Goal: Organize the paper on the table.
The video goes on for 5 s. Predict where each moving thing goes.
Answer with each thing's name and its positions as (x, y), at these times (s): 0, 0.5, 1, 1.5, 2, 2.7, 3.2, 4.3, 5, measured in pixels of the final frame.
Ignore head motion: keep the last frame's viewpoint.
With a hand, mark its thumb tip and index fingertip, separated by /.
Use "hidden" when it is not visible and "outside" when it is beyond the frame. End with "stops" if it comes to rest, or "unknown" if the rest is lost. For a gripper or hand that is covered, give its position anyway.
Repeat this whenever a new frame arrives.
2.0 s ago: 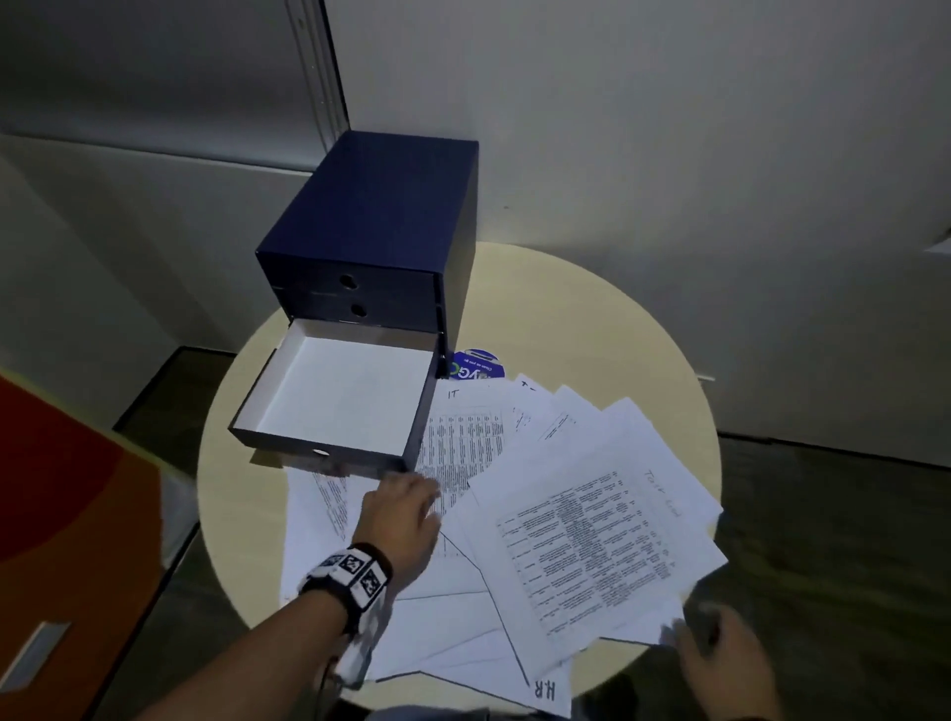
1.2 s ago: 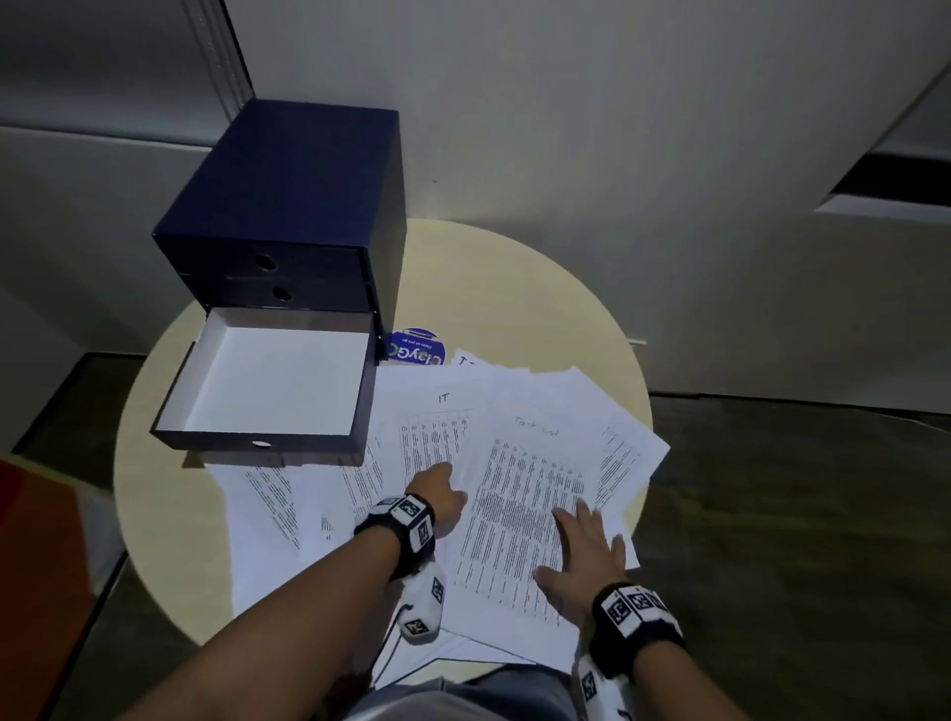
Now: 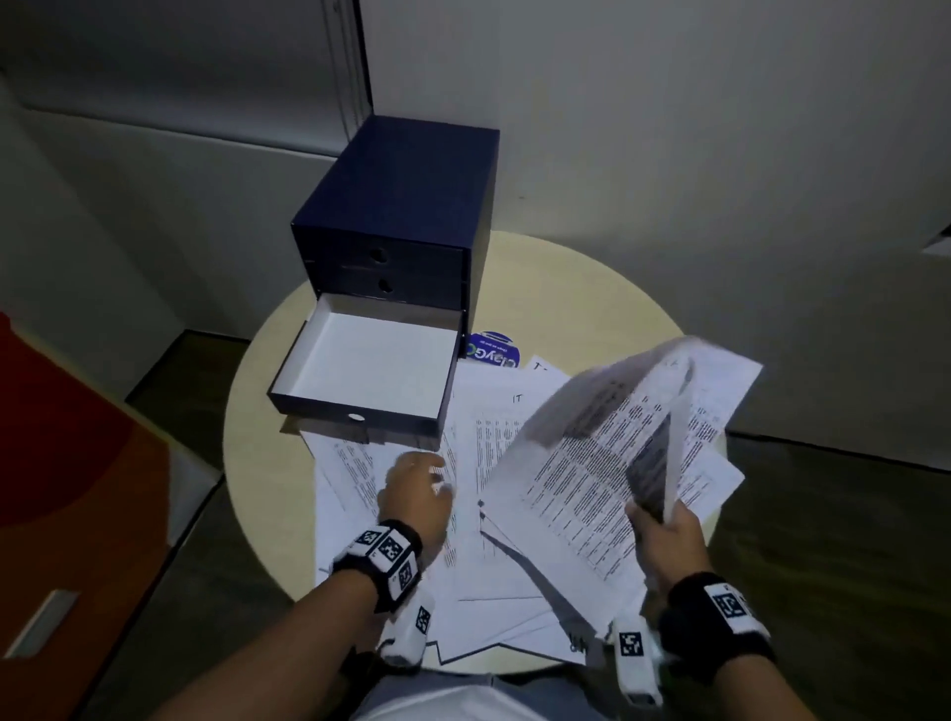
stack of white printed papers: (609, 468) (551, 510) (547, 507) (554, 511) (534, 484) (548, 510) (556, 508) (556, 442) (544, 494)
left hand: (445, 483)/(448, 465) (341, 506)/(314, 504) (236, 465)/(233, 470) (303, 282)/(310, 277) (441, 472)/(442, 453) (447, 504)/(443, 466) (462, 503)/(474, 501) (449, 413)/(462, 414) (474, 472)/(472, 405)
right hand: (629, 503)/(633, 510) (580, 545)/(591, 552) (579, 546)/(592, 558) (578, 552)/(590, 558) (614, 529)/(623, 539) (628, 558)/(625, 547) (639, 548)/(637, 546) (662, 520)/(654, 509) (625, 519)/(630, 499)

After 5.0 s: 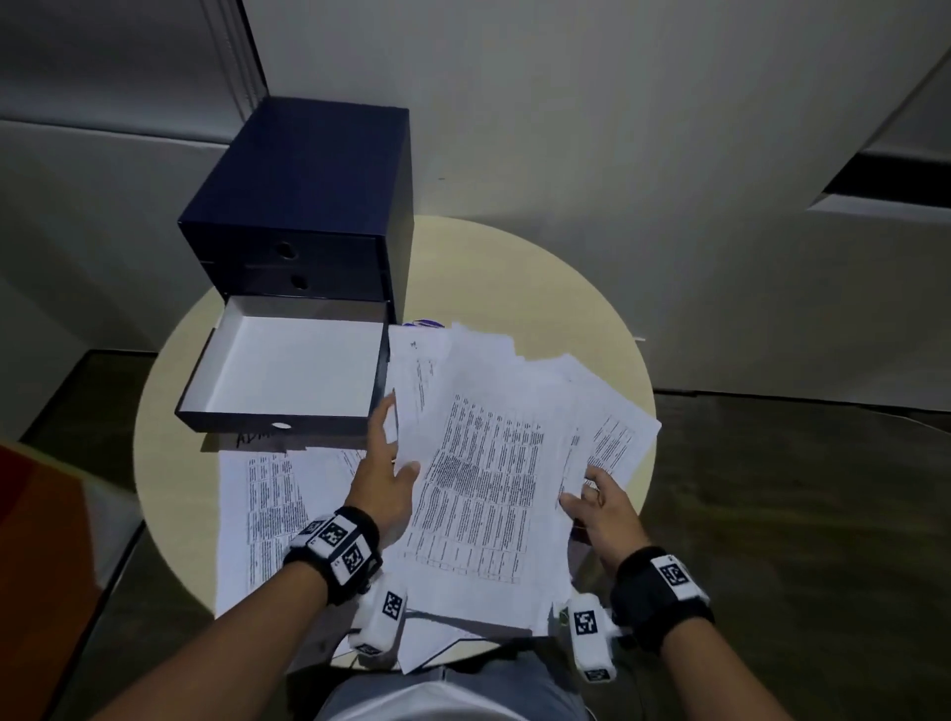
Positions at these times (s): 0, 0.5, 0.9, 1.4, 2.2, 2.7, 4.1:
stack of white printed papers: (483, 479) (528, 430) (427, 504) (436, 511) (435, 495) (464, 520) (452, 517)
left hand: (411, 467)/(401, 399) (432, 451)/(438, 429) (361, 497)/(366, 504) (363, 510)/(366, 523) (373, 499)/(378, 512) (425, 497)/(393, 504) (397, 507)/(388, 511)
right hand: (562, 491)/(566, 471) (544, 470)/(562, 486) (543, 495)/(558, 476) (510, 517)/(517, 518) (676, 479)/(681, 459) (517, 519)/(531, 517) (621, 517)/(649, 518)

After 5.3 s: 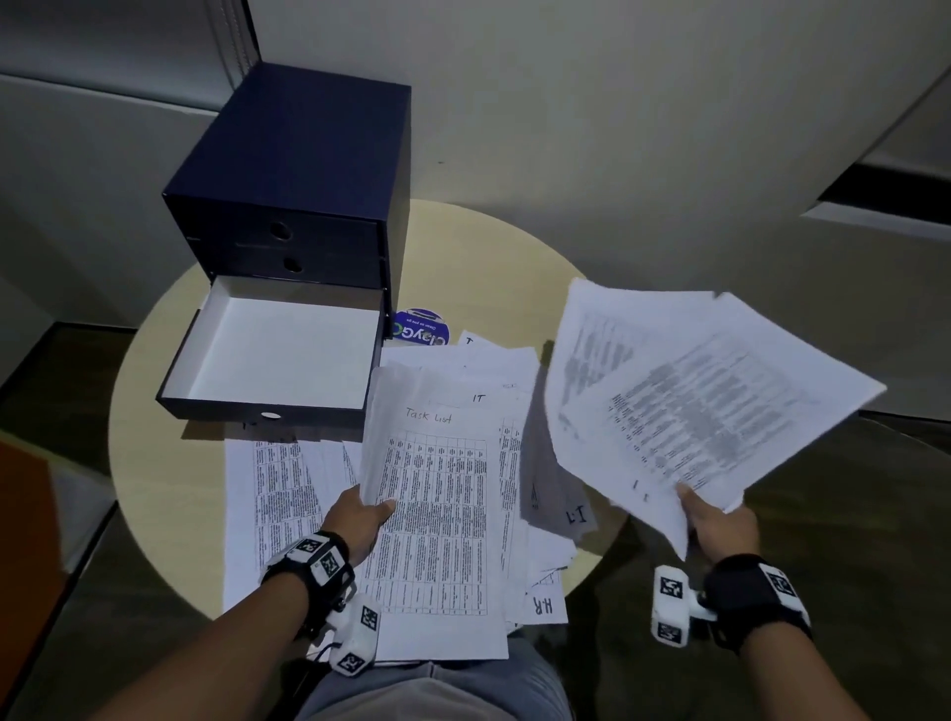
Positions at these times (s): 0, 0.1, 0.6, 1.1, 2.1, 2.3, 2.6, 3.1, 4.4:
stack of white printed papers: (443, 502) (442, 501) (480, 495) (466, 496) (551, 402) (572, 403) (572, 428) (546, 481) (525, 452)
left hand: (392, 500)/(383, 505) (402, 484)/(395, 492) (404, 504)/(399, 489) (415, 492)/(394, 478) (463, 438)/(452, 441) (477, 442)/(476, 425) (414, 495)/(385, 453) (443, 480)/(425, 479) (453, 383)/(434, 380)
right hand: (678, 488)/(691, 481) (638, 502)/(646, 489) (549, 512)/(569, 501) (543, 505)/(553, 525) (549, 468)/(556, 467) (551, 462)/(564, 465) (591, 483)/(599, 490) (574, 521)/(591, 528) (570, 528)/(570, 530)

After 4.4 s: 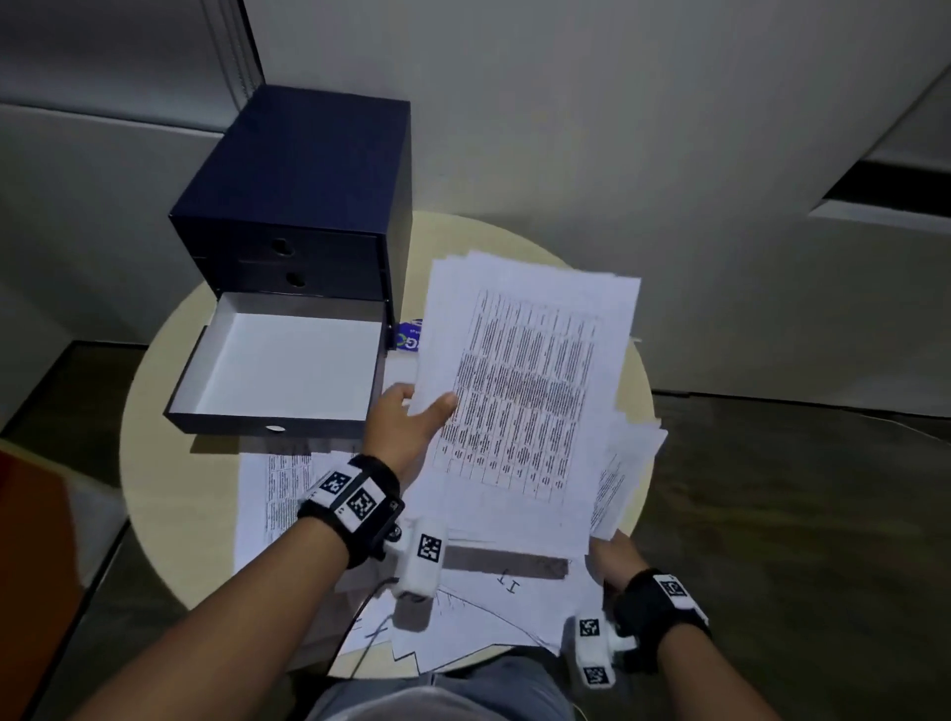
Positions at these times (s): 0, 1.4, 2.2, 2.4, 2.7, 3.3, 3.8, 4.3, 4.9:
stack of white printed papers: (528, 461) (545, 496) (530, 497) (505, 489) (498, 530) (544, 531) (548, 528) (556, 535) (551, 537)
left hand: (453, 393)/(434, 391) (424, 483)/(425, 472) (406, 343)/(398, 336) (429, 425)/(416, 415) (415, 485)/(411, 473) (437, 484)/(438, 480) (389, 493)/(376, 467) (410, 448)/(429, 425) (364, 311)/(361, 298)
right hand: (576, 538)/(577, 539) (570, 547)/(600, 548) (568, 549)/(590, 543) (569, 538)/(581, 541) (574, 508)/(592, 527) (571, 549)/(592, 540) (578, 549)/(598, 541) (582, 551)/(613, 550) (575, 546)/(601, 544)

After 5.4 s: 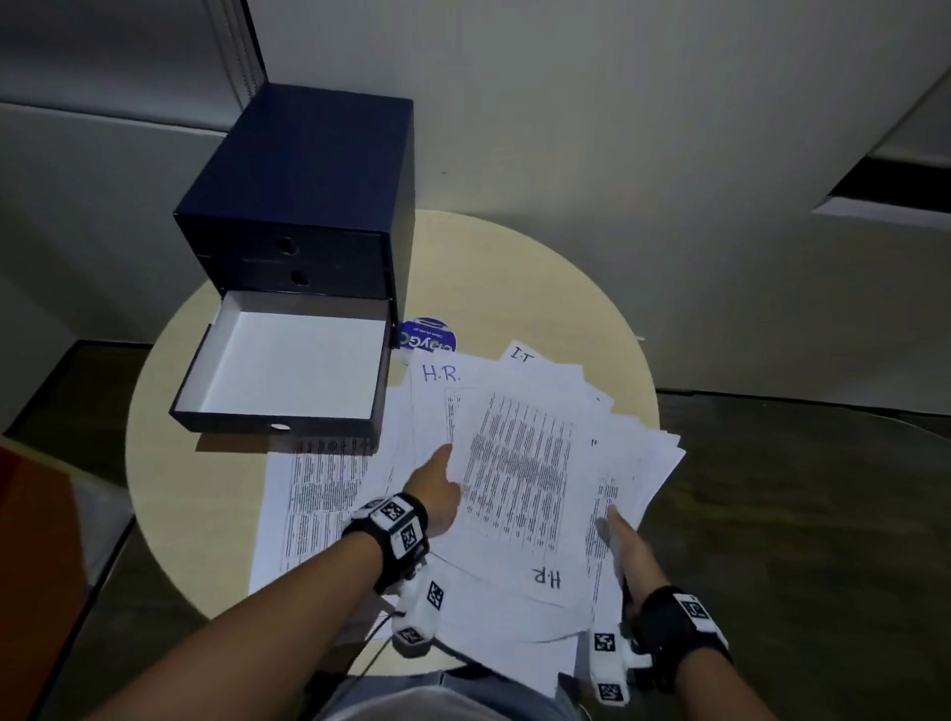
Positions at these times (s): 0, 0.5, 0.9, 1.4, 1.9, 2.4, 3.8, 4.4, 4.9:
stack of white printed papers: (523, 498) (596, 506) (580, 509) (564, 505) (557, 511) (531, 496) (560, 518) (565, 520) (511, 489)
left hand: (456, 482)/(449, 440) (446, 484)/(424, 454) (443, 483)/(420, 462) (436, 465)/(438, 461) (357, 345)/(379, 328) (438, 459)/(449, 465) (378, 513)/(357, 464) (436, 398)/(458, 345) (411, 445)/(417, 390)
right hand: (598, 499)/(592, 514) (625, 548)/(656, 554) (617, 572)/(631, 562) (598, 560)/(618, 552) (588, 554)/(614, 547) (625, 504)/(588, 509) (594, 562)/(610, 566) (589, 558)/(600, 557) (579, 528)/(585, 527)

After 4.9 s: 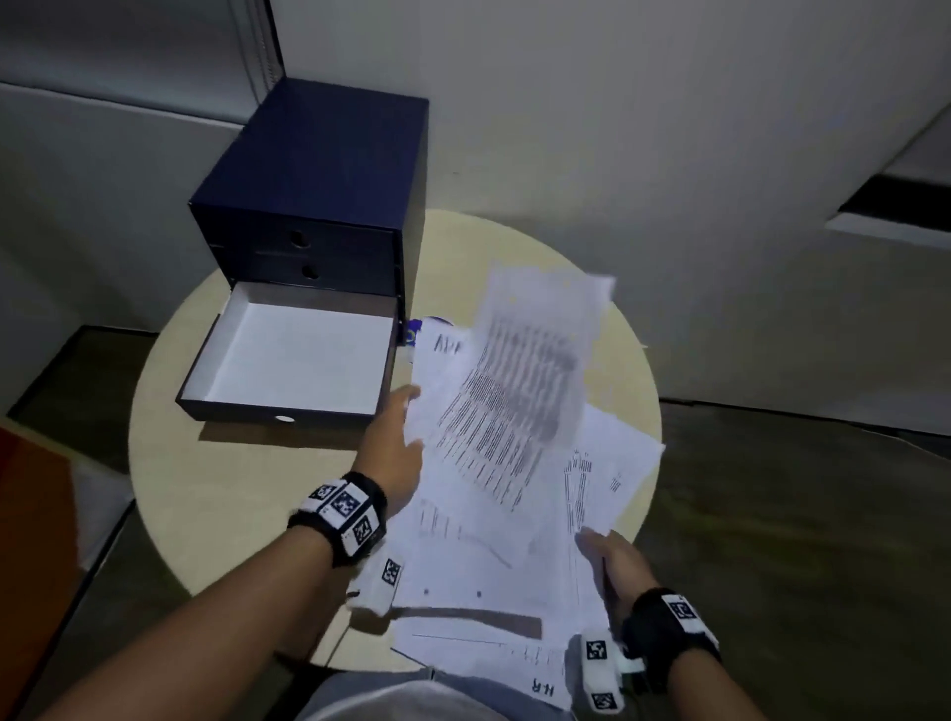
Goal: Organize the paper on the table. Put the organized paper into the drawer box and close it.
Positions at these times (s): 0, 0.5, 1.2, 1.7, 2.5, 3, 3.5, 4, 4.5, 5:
stack of white printed papers: (513, 491) (519, 507) (554, 395) (562, 364) (555, 342) (547, 364) (540, 366) (547, 379) (550, 373) (542, 378)
left hand: (416, 442)/(423, 388) (423, 500)/(458, 460) (454, 417)/(453, 397) (451, 385)/(455, 357) (445, 344)/(431, 301) (448, 359)/(426, 323) (437, 357)/(424, 322) (446, 390)/(437, 344) (451, 376)/(449, 337) (469, 372)/(454, 336)
right hand: (579, 532)/(584, 532) (575, 522)/(609, 528) (594, 461)/(594, 438) (584, 418)/(592, 430) (596, 420)/(590, 411) (595, 439)/(601, 414) (594, 425)/(608, 403) (593, 434)/(606, 388) (607, 422)/(620, 393) (592, 416)/(608, 386)

